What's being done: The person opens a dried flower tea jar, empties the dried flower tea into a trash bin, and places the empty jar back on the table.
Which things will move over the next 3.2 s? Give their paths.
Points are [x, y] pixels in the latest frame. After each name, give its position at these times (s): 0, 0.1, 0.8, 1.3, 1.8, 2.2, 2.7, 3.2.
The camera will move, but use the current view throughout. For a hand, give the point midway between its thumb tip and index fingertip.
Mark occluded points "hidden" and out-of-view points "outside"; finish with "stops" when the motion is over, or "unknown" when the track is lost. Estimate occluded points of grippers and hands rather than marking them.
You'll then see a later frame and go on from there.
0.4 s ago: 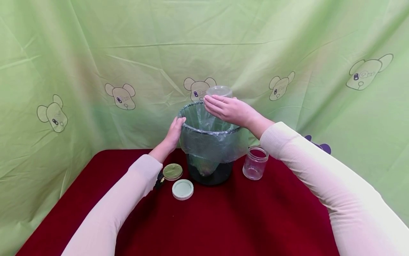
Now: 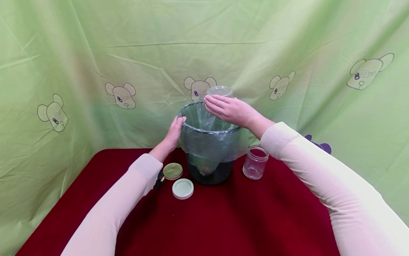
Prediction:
clear glass tea jar: [219, 102] [219, 102] [225, 97] [233, 94] [239, 92] [246, 92] [257, 98] [265, 108]
right hand: [222, 102] [220, 102] [221, 99] [234, 86] [247, 83] [259, 87] [267, 97] [271, 109]

